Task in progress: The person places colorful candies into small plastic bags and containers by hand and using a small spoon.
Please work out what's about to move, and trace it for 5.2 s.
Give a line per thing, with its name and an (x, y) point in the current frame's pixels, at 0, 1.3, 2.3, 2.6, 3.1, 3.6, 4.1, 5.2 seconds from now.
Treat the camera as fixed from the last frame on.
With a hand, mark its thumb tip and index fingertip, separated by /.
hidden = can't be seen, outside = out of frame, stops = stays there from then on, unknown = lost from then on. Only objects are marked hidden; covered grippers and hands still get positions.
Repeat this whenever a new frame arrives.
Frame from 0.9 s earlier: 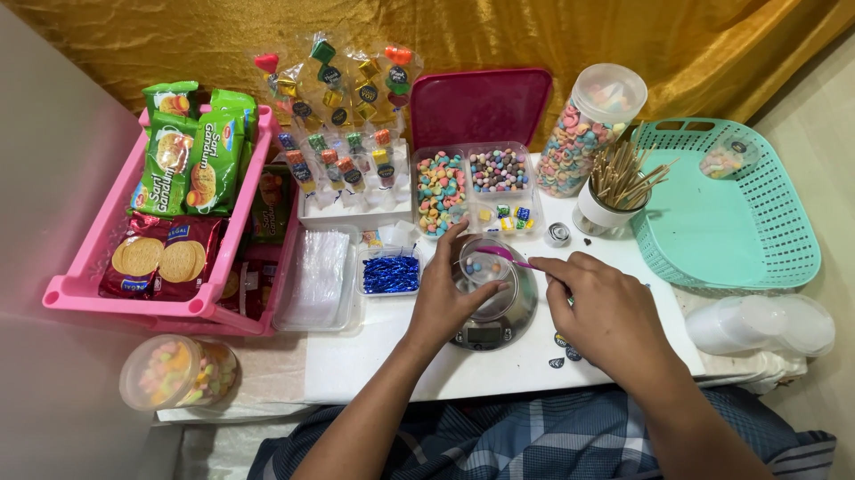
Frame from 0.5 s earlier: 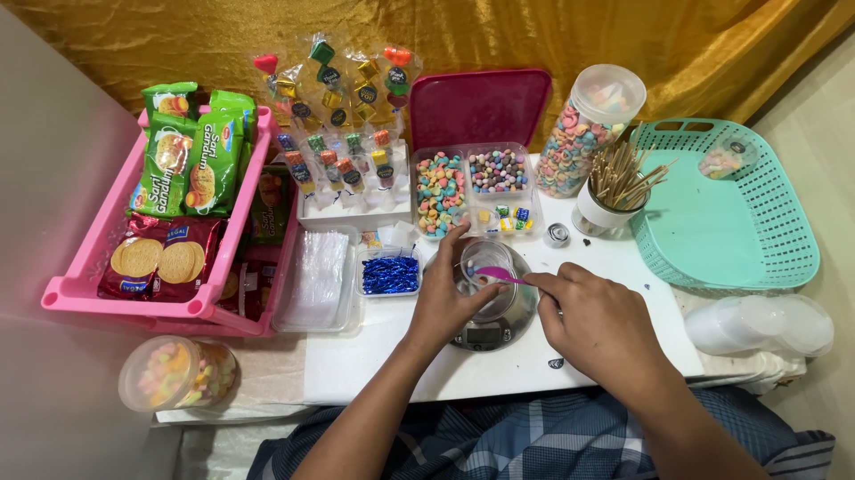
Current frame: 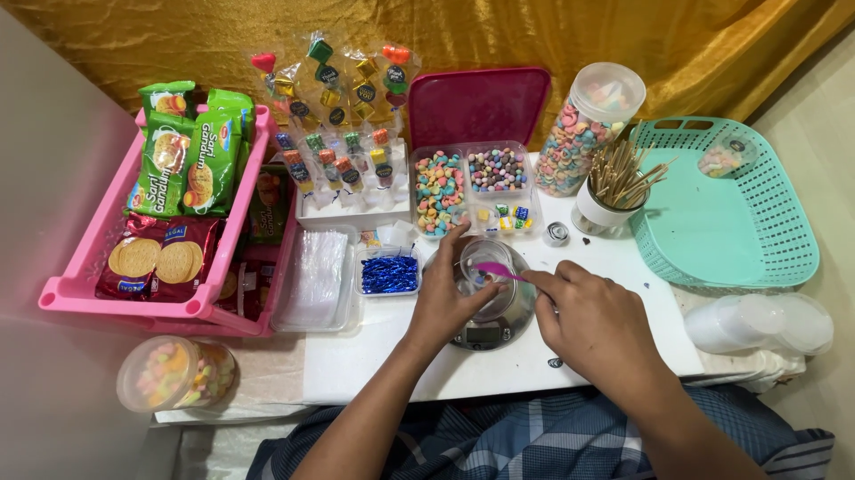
small magenta plastic spoon: (509, 273) (535, 215) (522, 176) (521, 179) (525, 181) (518, 231) (516, 257) (519, 262)
left hand: (507, 287)/(468, 220) (500, 280)/(456, 219) (496, 272)/(449, 213) (498, 274)/(452, 214) (498, 275)/(452, 214) (495, 275)/(445, 212) (501, 280)/(447, 213) (501, 281)/(449, 213)
right hand: (544, 298)/(525, 273) (579, 241)/(564, 226) (538, 195)/(527, 183) (537, 189)/(528, 181) (547, 202)/(535, 191) (565, 246)/(545, 237) (564, 267)/(536, 260) (564, 272)/(536, 266)

